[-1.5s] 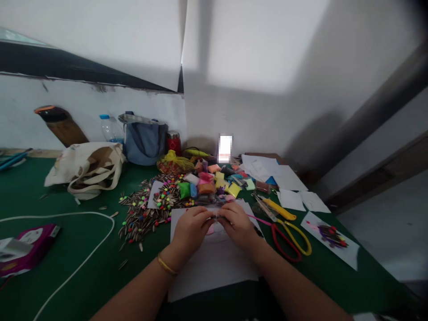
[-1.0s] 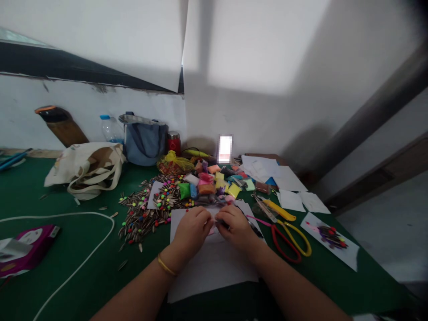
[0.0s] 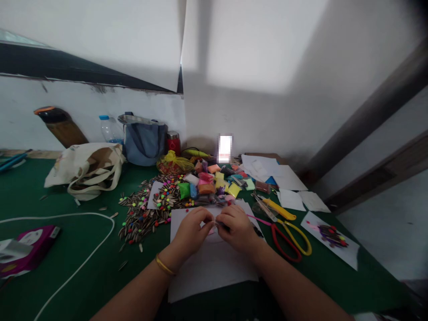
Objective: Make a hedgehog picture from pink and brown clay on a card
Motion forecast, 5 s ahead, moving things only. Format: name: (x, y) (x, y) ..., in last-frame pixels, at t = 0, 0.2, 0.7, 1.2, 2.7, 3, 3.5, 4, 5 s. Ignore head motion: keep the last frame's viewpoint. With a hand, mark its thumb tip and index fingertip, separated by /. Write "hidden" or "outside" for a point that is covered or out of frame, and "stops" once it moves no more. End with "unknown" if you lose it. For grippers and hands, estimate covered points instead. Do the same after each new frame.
black clay in plastic wrap: (220, 225) (220, 225) (221, 224) (221, 225) (233, 206) stops
white card with pink clay: hidden hidden hidden hidden (222, 225) (222, 225) (221, 225) (213, 227) (213, 227)
left hand: (212, 222)/(212, 226) (211, 221)/(212, 224) (213, 221)/(211, 226) (212, 222)/(212, 227) (210, 213)/(209, 208) (206, 207)/(207, 210) (207, 215)/(209, 216) (205, 210)/(201, 213) (195, 209)/(193, 215)
right hand: (219, 224)/(216, 224) (218, 223)/(216, 224) (219, 224)/(217, 222) (219, 225)/(218, 226) (239, 213)/(230, 195) (230, 219)/(222, 216) (236, 223)/(224, 216) (231, 227)/(218, 218) (229, 221)/(218, 212)

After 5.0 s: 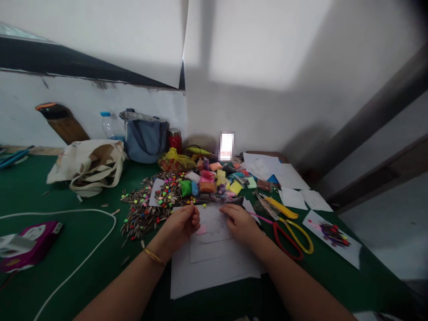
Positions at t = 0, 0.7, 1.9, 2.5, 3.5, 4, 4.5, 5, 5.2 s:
tiny black clay ball: hidden hidden (201, 211) (204, 223) (205, 227) stops
left hand: (196, 206)/(195, 212) (198, 208)/(196, 216) (202, 211)/(201, 213) (203, 224)/(204, 226) (205, 228)/(206, 229) (203, 225)/(206, 226) (203, 227)/(206, 230) (205, 228)/(205, 228) (203, 221)/(204, 224)
right hand: (230, 219)/(219, 210) (228, 218)/(219, 214) (226, 218)/(219, 214) (227, 218)/(219, 214) (226, 218)/(219, 215) (226, 217)/(219, 214) (226, 218)/(218, 215) (229, 216)/(221, 213) (236, 207)/(231, 196)

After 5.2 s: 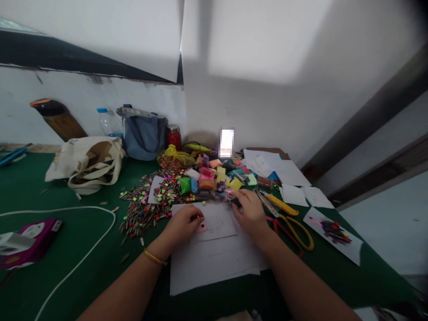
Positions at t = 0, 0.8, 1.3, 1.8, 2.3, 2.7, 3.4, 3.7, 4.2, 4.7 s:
black clay in plastic wrap: (235, 202) (220, 213) (217, 221) (219, 225) (220, 225) (220, 225) (219, 227) (219, 226) (216, 227) (216, 228)
left hand: (202, 218)/(203, 221) (205, 217)/(209, 211) (206, 222)/(210, 218) (206, 224)/(209, 225) (208, 223)/(207, 229) (208, 223)/(209, 227) stops
right hand: (235, 205)/(231, 193) (222, 218)/(219, 211) (217, 227)/(214, 218) (215, 227)/(214, 225) stops

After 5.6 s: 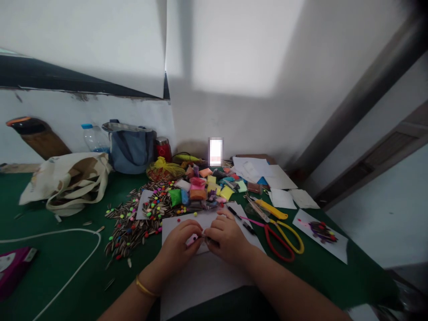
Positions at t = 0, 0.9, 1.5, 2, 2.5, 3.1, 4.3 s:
black clay in plastic wrap: (209, 240) (208, 235) (206, 240) (208, 236) (229, 213) hidden (231, 213)
clear bag of gray-brown clay: hidden hidden (210, 206) (210, 206) (210, 206) (212, 207) (198, 225)
left hand: (200, 237)/(202, 237) (200, 235)/(204, 234) (202, 240)/(199, 234) (202, 236)/(202, 236) (194, 224)/(193, 226) (193, 224)/(193, 225) (196, 227)/(198, 223)
right hand: (208, 238)/(206, 238) (206, 236)/(204, 232) (203, 242)/(204, 239) (204, 240)/(206, 234) (230, 212)/(227, 206) (219, 215)/(215, 209) (205, 227)/(200, 223)

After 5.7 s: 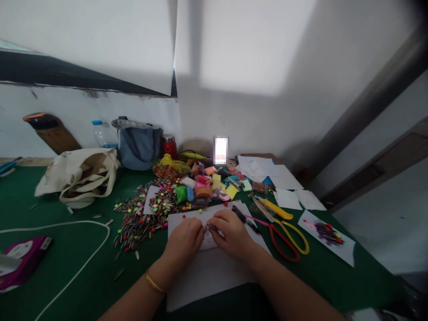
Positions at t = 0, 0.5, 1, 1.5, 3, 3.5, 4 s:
clear bag of gray-brown clay: (211, 228) (213, 227) (212, 225) (213, 223) (218, 205) (221, 205) (222, 203)
left hand: (203, 227)/(201, 236) (204, 227)/(202, 232) (201, 225)/(202, 228) (200, 225)/(202, 226) (199, 221)/(199, 225) (180, 207)/(184, 222) (199, 217)/(204, 228)
right hand: (213, 228)/(207, 225) (214, 227)/(208, 223) (214, 226)/(209, 222) (215, 224)/(210, 219) (219, 212)/(221, 208) (224, 209)/(222, 199) (211, 228)/(207, 222)

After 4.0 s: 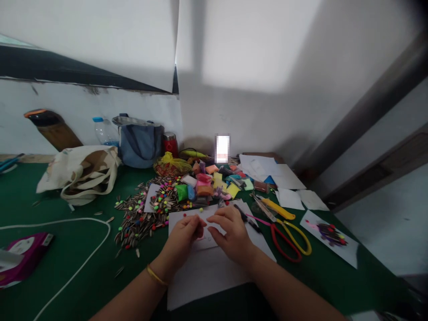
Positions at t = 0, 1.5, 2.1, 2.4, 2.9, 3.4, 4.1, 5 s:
left hand: (200, 216)/(205, 226) (194, 211)/(195, 216) (194, 211)/(194, 216) (196, 219)/(197, 215) (190, 230)/(196, 227) (192, 230)/(197, 229) (191, 222)/(193, 230) (209, 239)/(209, 239)
right hand: (212, 227)/(208, 221) (225, 226)/(214, 210) (227, 228)/(214, 211) (230, 223)/(216, 207) (227, 228)/(215, 213) (226, 228)/(215, 213) (226, 226)/(214, 214) (209, 241)/(209, 239)

